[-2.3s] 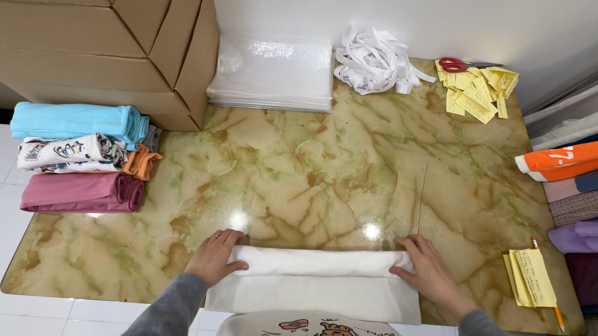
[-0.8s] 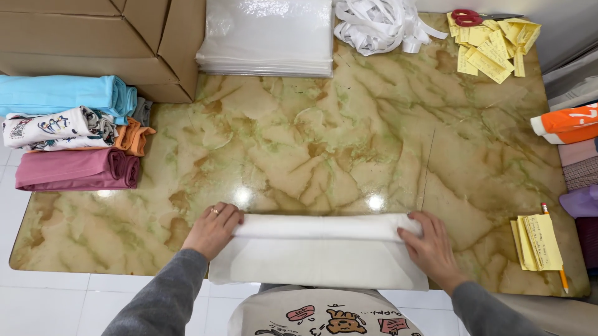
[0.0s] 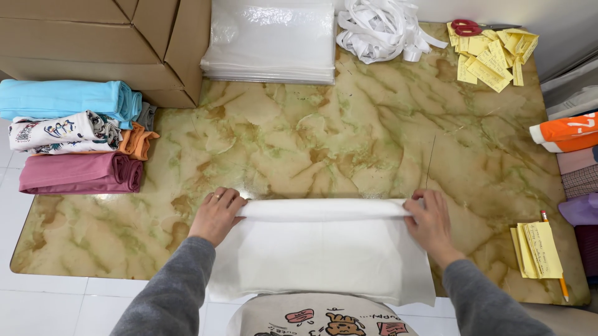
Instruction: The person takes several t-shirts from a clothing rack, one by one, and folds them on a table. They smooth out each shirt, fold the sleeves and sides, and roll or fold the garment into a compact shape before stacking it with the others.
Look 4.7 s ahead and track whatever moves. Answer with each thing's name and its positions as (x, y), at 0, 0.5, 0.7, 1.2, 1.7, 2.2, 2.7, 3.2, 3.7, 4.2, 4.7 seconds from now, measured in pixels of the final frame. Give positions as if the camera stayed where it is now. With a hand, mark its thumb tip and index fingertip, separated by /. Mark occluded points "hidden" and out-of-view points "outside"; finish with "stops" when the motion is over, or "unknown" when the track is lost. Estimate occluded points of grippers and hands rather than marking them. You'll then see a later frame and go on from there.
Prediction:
white t-shirt: (322, 238) (319, 245) (318, 246) (323, 240) (327, 231) (324, 248) (305, 232) (355, 218) (383, 212) (380, 215) (266, 198)
left hand: (240, 219)/(241, 205) (242, 229)/(239, 204) (239, 237)/(236, 219) (244, 239)/(237, 238) (244, 238)/(247, 213) (255, 268)/(240, 230) (242, 267)/(226, 249) (365, 240)/(378, 214) (394, 225)/(413, 207) (378, 229)/(413, 209) (242, 224)/(224, 194)
right hand: (407, 215)/(407, 209) (400, 235)/(405, 208) (398, 234)/(400, 219) (413, 240)/(407, 237) (413, 235)/(414, 223) (401, 247)/(405, 219) (309, 223)/(296, 228) (322, 203)/(308, 205) (339, 210)/(333, 203) (432, 207)/(436, 205) (278, 184)/(288, 182)

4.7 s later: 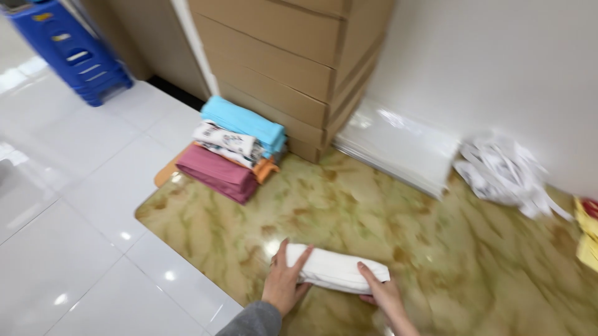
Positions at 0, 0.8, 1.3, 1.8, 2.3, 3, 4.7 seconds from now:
white t-shirt: (336, 269) (241, 107) (248, 109) (242, 108) stops
left hand: (309, 282)/(311, 247) (190, 76)/(189, 61) (220, 91)/(201, 78) (270, 202)/(280, 201) (318, 301)/(324, 293) outside outside
right hand: (360, 265)/(365, 267) (256, 103)/(268, 111) (292, 131)/(294, 135) (368, 263)/(367, 256) outside outside unknown

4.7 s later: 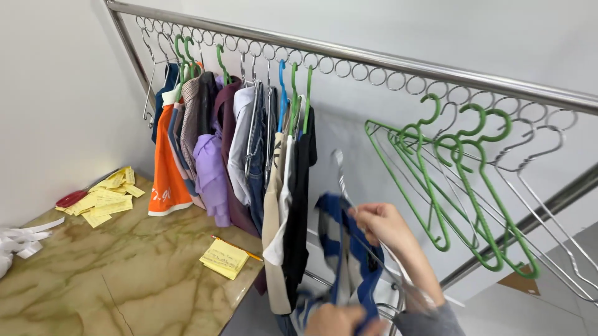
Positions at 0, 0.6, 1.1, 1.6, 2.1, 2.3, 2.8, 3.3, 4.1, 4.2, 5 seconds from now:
blue and white striped t-shirt: (344, 266) (343, 251) (321, 232) outside outside hidden outside outside outside outside outside
silver metal hanger: (378, 245) (407, 178) (402, 161) hidden hidden hidden hidden hidden hidden hidden hidden
left hand: (356, 312)/(351, 314) (342, 215)/(345, 222) (315, 206)/(318, 200) outside outside outside outside unknown
right hand: (357, 216)/(351, 213) (407, 152)/(397, 146) (399, 180)/(408, 160) outside outside unknown

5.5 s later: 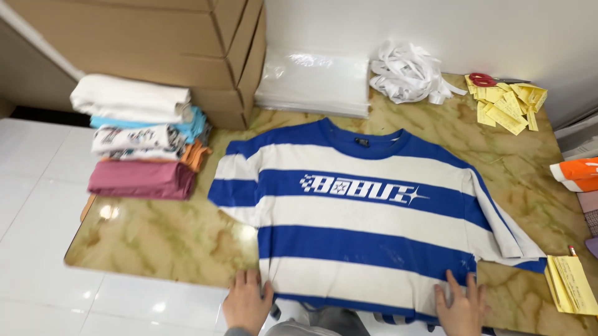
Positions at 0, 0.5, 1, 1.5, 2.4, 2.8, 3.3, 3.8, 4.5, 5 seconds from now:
blue and white striped t-shirt: (360, 224) (359, 228) (359, 229) (357, 227) (371, 223) (372, 213) (367, 199) (363, 193) (364, 189) (364, 222)
left hand: (269, 286)/(257, 282) (239, 277)/(237, 283) (239, 280)/(234, 275) (225, 213)/(222, 216) (314, 229)/(320, 194) (286, 180)/(289, 171) (273, 151)/(272, 141) (274, 143)/(276, 135) (290, 162)/(276, 141) (307, 195)/(297, 173)
right hand: (438, 288)/(451, 272) (471, 301)/(478, 316) (494, 301)/(513, 303) (581, 235)/(597, 233) (418, 211)/(423, 199) (377, 194)/(381, 181) (327, 170)/(337, 177) (335, 172)/(345, 168) (342, 171)/(346, 150) (529, 233)/(567, 235)

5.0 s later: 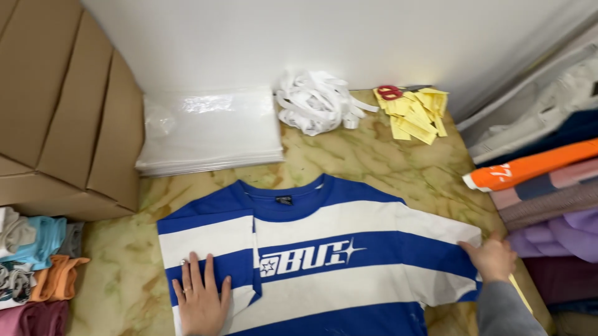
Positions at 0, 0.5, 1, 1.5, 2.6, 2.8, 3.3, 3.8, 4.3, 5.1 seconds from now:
blue and white striped t-shirt: (304, 280) (299, 283) (296, 283) (294, 279) (295, 273) (296, 276) (303, 275) (303, 275) (304, 291) (306, 312)
left hand: (228, 278)/(210, 255) (345, 242)/(354, 252) (337, 238)/(335, 239) (319, 226)/(314, 230) (360, 258)/(349, 228) (346, 250)/(339, 215) (184, 230)/(160, 227) (165, 260)/(170, 257) (201, 258)/(197, 240) (197, 284)/(188, 268)
right hand: (458, 242)/(488, 234) (445, 235)/(465, 232) (378, 321)/(361, 284) (368, 295)/(361, 274) (363, 232)/(356, 210) (388, 207)/(392, 185) (381, 197)/(387, 188) (414, 218)/(411, 215) (390, 231)/(385, 212) (396, 258)/(400, 251)

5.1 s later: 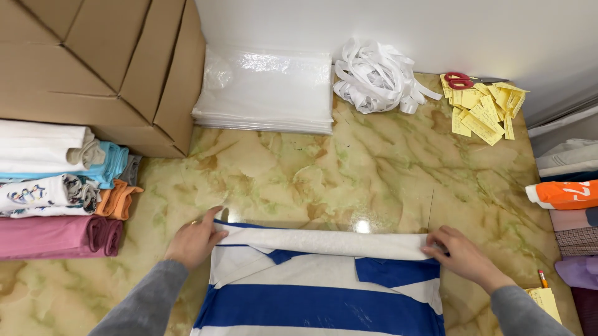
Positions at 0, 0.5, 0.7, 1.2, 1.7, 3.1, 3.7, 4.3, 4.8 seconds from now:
blue and white striped t-shirt: (320, 282) (319, 298) (321, 305) (319, 311) (319, 329) (310, 305) (310, 314) (307, 322) (310, 293)
left hand: (226, 231)/(220, 215) (218, 251)/(218, 244) (210, 274)/(212, 272) (223, 281)/(218, 264) (224, 326)/(215, 315) (214, 276)/(212, 261) (218, 302)/(215, 275) (209, 319)/(201, 304) (214, 285)/(213, 266)
right hand: (423, 254)/(428, 248) (430, 263)/(424, 247) (433, 283)/(425, 278) (420, 291)/(425, 271) (422, 333)/(429, 323) (416, 277)/(418, 263) (408, 304)/(408, 273) (406, 326)/(410, 313) (409, 277)/(410, 264)

